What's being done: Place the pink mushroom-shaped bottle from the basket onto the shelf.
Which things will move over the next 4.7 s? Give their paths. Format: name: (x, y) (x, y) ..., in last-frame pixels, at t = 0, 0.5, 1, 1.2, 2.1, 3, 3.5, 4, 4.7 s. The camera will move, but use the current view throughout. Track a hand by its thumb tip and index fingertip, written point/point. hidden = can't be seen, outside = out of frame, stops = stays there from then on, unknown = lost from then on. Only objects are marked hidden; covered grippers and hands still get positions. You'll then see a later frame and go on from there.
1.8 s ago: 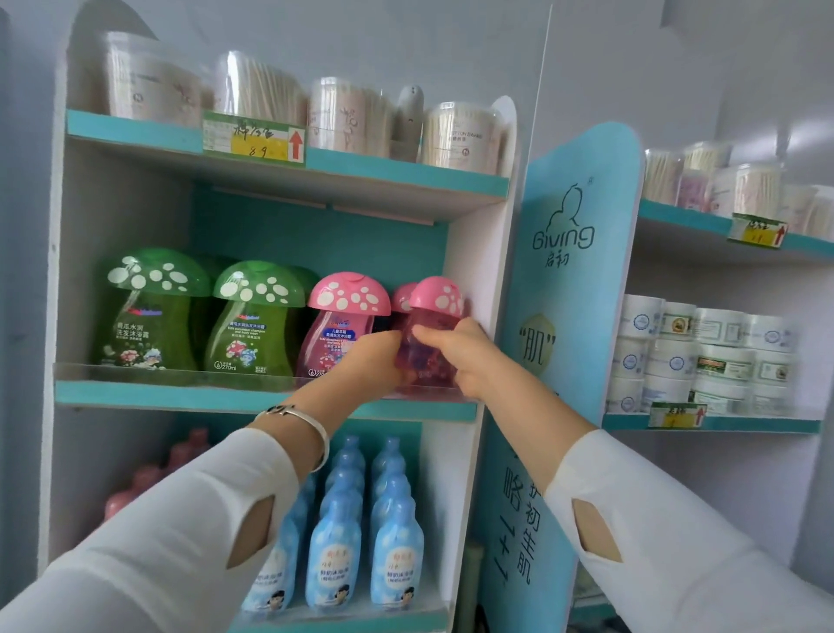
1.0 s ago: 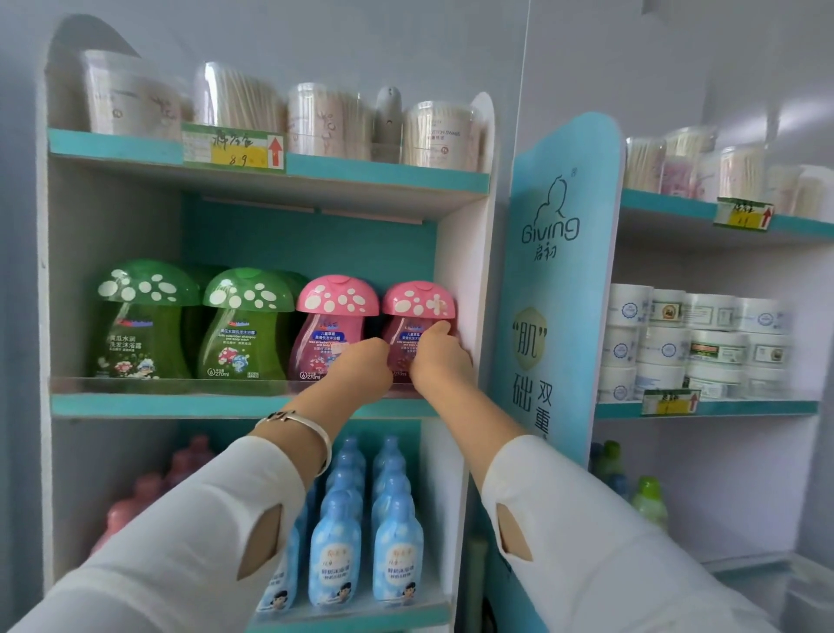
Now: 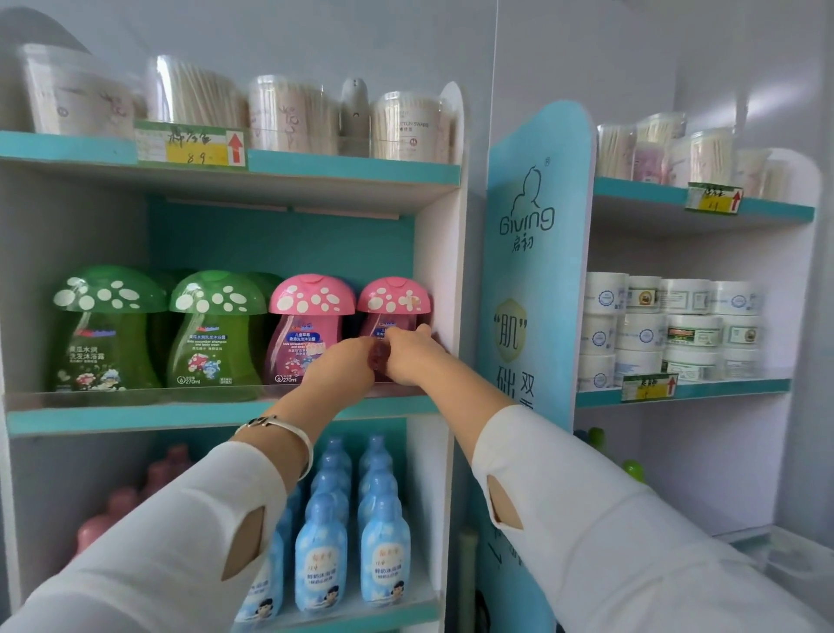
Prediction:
pink mushroom-shaped bottle: hidden hidden hidden hidden outside outside (756, 615) (581, 487) (388, 324)
left hand: (364, 360)/(380, 342) (399, 366)/(406, 352) (641, 563)/(636, 534) outside outside outside (776, 613)/(730, 576) (590, 486)/(543, 415) (325, 362)/(351, 315)
right hand: (386, 360)/(389, 340) (448, 357)/(436, 355) (660, 569)/(655, 563) outside outside outside outside (574, 510)/(578, 468) (367, 333)/(404, 314)

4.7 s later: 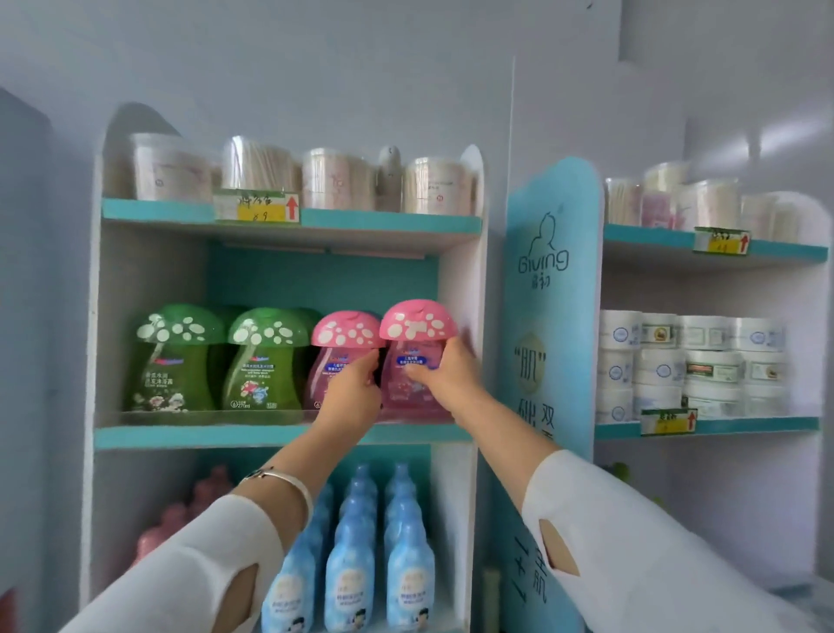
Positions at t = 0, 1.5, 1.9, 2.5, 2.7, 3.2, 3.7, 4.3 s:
left hand: (360, 390)/(382, 348) (312, 367)/(319, 313) (317, 374)/(321, 320) (356, 389)/(363, 325) (359, 391)/(367, 329) (389, 401)/(398, 358) (324, 424)/(333, 381) (261, 376)/(228, 314)
right hand: (397, 365)/(430, 348) (330, 330)/(329, 304) (331, 338)/(337, 290) (395, 348)/(392, 323) (396, 350)/(393, 311) (430, 393)/(421, 345) (358, 416)/(358, 372) (257, 341)/(263, 300)

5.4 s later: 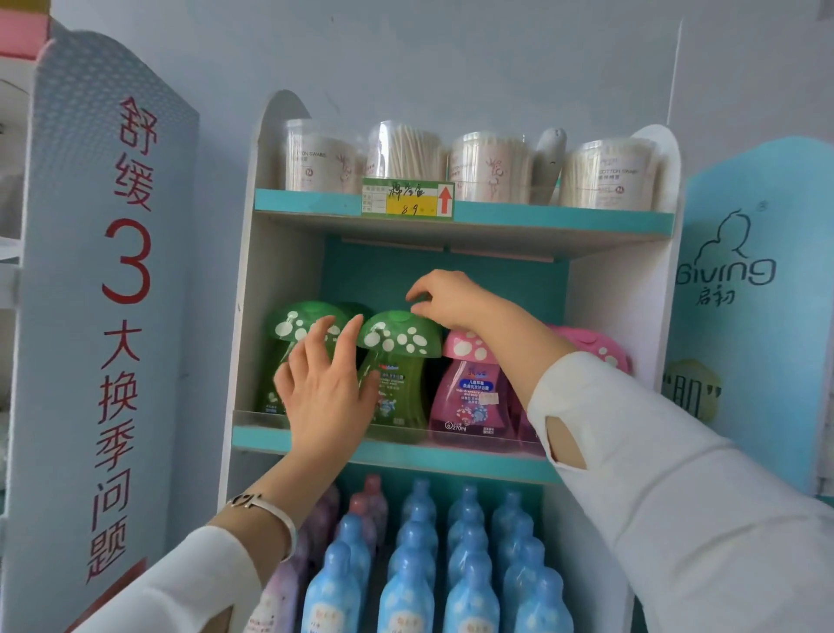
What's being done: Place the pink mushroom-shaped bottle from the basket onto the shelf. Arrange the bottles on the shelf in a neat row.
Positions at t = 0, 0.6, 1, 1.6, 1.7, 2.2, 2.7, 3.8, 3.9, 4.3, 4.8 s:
pink mushroom-shaped bottle: (584, 378) (584, 378) (584, 378) (584, 378) (584, 378) (584, 378) (579, 395) stops
dark green mushroom-shaped bottle: (302, 355) (311, 358) (323, 354) (311, 361) stops
small blue lotion bottle: (545, 611) (545, 611) (545, 611) (545, 611) (545, 611) (545, 611) (545, 611) (545, 611) (545, 611) (540, 631) (539, 623)
left hand: (374, 367)/(353, 313) (335, 353)/(331, 296) (332, 351)/(332, 288) (458, 389)/(470, 331) (460, 395)/(466, 334) (457, 419)/(467, 338) (526, 374)/(527, 316) (539, 553)/(551, 507) (531, 601)/(535, 550) outside/(470, 569) (491, 631)/(454, 547)
right hand: (412, 302)/(406, 299) (370, 318)/(366, 313) (407, 293)/(405, 291) (469, 359)/(470, 342) (467, 359)/(465, 336) (470, 356)/(464, 330) (563, 375)/(557, 334) (569, 529)/(555, 486) (564, 595)/(549, 545) outside/(565, 582) outside/(563, 596)

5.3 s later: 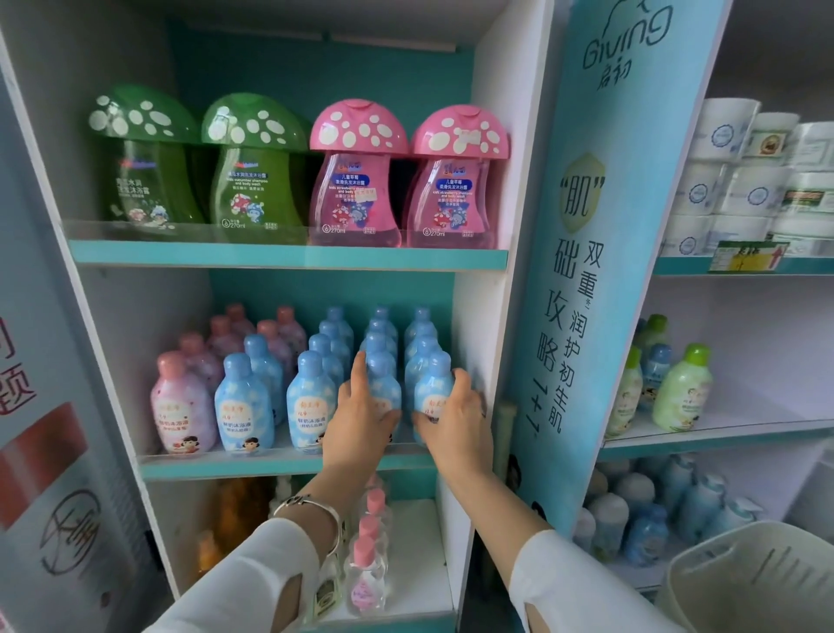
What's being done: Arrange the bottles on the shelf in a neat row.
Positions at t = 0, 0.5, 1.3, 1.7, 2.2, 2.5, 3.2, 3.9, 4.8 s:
small blue lotion bottle: (435, 395) (418, 403) stops
small blue lotion bottle: (380, 395) (374, 415) stops
left hand: (395, 407)/(358, 348) (331, 337)/(340, 313) (326, 333)/(329, 328) (310, 329)/(308, 339) (313, 364)/(324, 344) (324, 367)/(325, 343) (296, 322)/(308, 325) (273, 324)/(291, 314) (218, 376)/(223, 376)
right hand: (416, 412)/(456, 369) (390, 332)/(386, 323) (368, 350)/(370, 337) (330, 339)/(313, 337) (318, 340)/(306, 340) (332, 328)/(308, 320) (322, 330)/(317, 329) (333, 308)/(333, 306) (239, 380)/(229, 361)

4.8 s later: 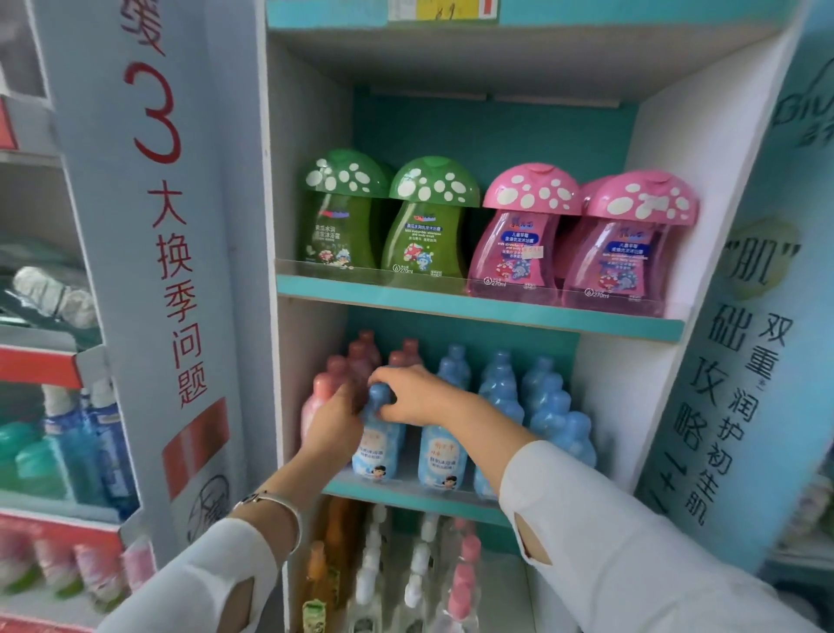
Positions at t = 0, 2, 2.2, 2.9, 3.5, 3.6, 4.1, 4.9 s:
small pink lotion bottle: (319, 411) (319, 411) (319, 411) (319, 411) (330, 425) stops
right hand: (379, 409)/(369, 388) (396, 359)/(398, 362) (399, 359)/(399, 358) (404, 360)/(400, 359) (386, 346)/(380, 329) (361, 352)/(352, 343) (349, 361)/(340, 375) (348, 376)/(339, 356)

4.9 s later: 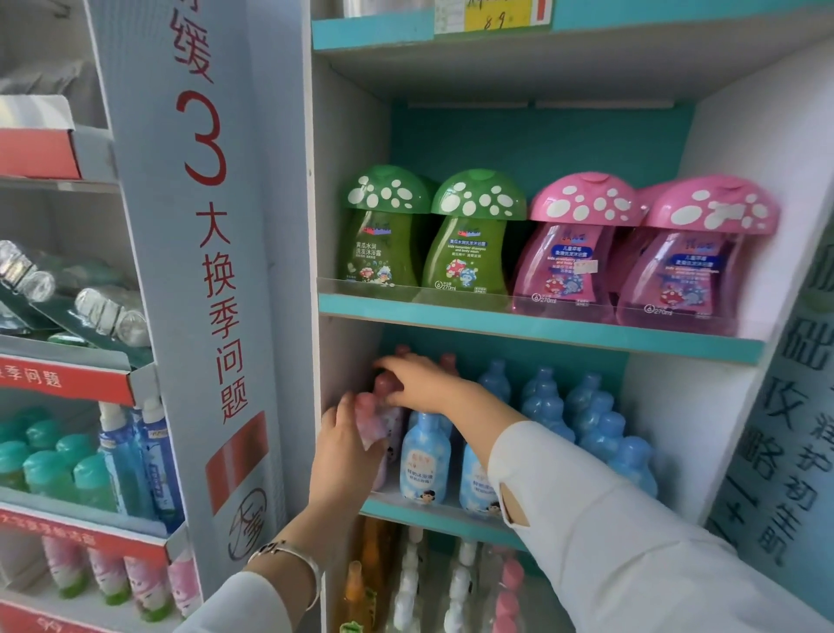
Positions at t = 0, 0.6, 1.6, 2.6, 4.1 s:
small blue lotion bottle: (541, 494) (541, 494) (558, 484) (565, 495) (565, 495)
left hand: (380, 428)/(350, 385) (501, 476)/(494, 429) (543, 457)/(541, 414) (593, 437)/(587, 398) (560, 390)/(565, 385)
right hand: (386, 395)/(377, 373) (543, 437)/(526, 406) (562, 444)/(559, 438) (621, 412)/(611, 397) (620, 377)/(619, 387)

